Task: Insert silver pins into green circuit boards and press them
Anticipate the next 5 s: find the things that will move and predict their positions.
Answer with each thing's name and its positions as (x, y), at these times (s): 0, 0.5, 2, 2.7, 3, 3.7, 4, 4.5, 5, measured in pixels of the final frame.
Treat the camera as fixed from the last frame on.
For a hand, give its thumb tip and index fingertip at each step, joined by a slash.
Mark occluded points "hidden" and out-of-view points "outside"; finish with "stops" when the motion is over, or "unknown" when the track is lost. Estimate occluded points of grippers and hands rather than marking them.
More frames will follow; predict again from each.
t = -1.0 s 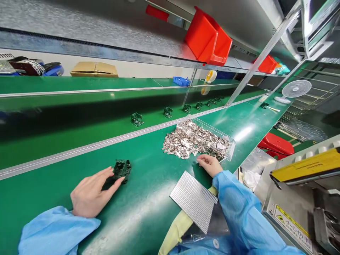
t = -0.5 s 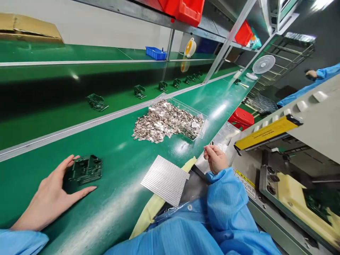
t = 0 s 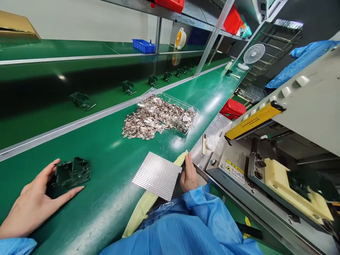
green circuit board: (72, 174) (72, 174) (92, 162) (111, 152) (110, 151) (122, 162) (124, 163) (122, 166) (122, 168)
small silver metal piece: hidden hidden hidden hidden (153, 129) (130, 163) hidden hidden hidden
left hand: (79, 183)/(61, 159) (79, 183)/(64, 162) (102, 169)/(85, 151) (117, 161)/(110, 148) (116, 160)/(108, 148) (127, 169)/(118, 154) (127, 170)/(120, 156) (124, 165)/(119, 158) (124, 166)/(120, 160)
right hand: (186, 171)/(186, 157) (188, 156)/(185, 161) (188, 147)/(191, 158) (150, 133)/(148, 133) (150, 130)/(152, 132) (129, 163)/(130, 164) (128, 163)/(130, 166) (128, 163)/(133, 162) (127, 166)/(134, 165)

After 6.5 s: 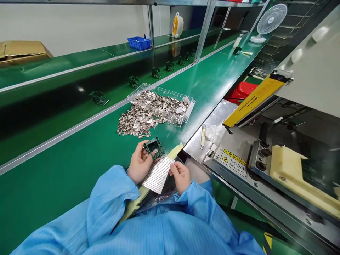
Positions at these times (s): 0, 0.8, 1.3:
right hand: (170, 163)/(169, 170) (176, 178)/(176, 180) (179, 166)/(180, 167)

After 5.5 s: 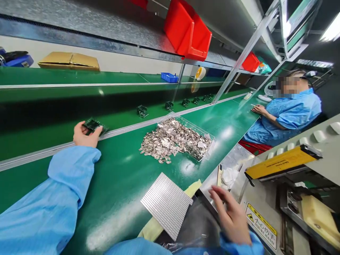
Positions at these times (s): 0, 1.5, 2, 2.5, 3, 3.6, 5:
green circuit board: hidden outside (19, 157) (83, 169) (132, 188) (142, 201) (140, 208)
small silver metal piece: hidden hidden hidden (178, 163) (151, 192) (146, 203) hidden
left hand: (105, 125)/(88, 121) outside (29, 173)/(18, 158) (87, 185)/(67, 162) (140, 200)/(128, 182) (144, 208)/(140, 188) (142, 207)/(139, 196)

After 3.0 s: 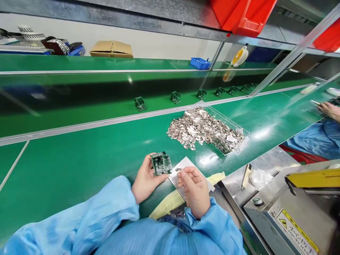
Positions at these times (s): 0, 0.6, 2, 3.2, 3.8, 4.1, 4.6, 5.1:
green circuit board: (161, 164) (169, 175) (167, 181) (206, 166) (207, 171) (211, 174) (209, 175) outside
small silver metal piece: (178, 170) (173, 178) hidden hidden hidden hidden hidden hidden
left hand: (168, 174)/(157, 157) (172, 182)/(168, 165) (170, 180)/(167, 171) (211, 172)/(203, 159) (208, 174)/(205, 162) (207, 175)/(207, 164) (208, 177)/(208, 165) (245, 221)/(249, 193)
right hand: (181, 171)/(180, 173) (174, 179)/(172, 181) (171, 182)/(179, 187) (210, 192)/(202, 199) (224, 193)/(220, 187) (211, 177)/(209, 176) (215, 178)/(220, 176) outside

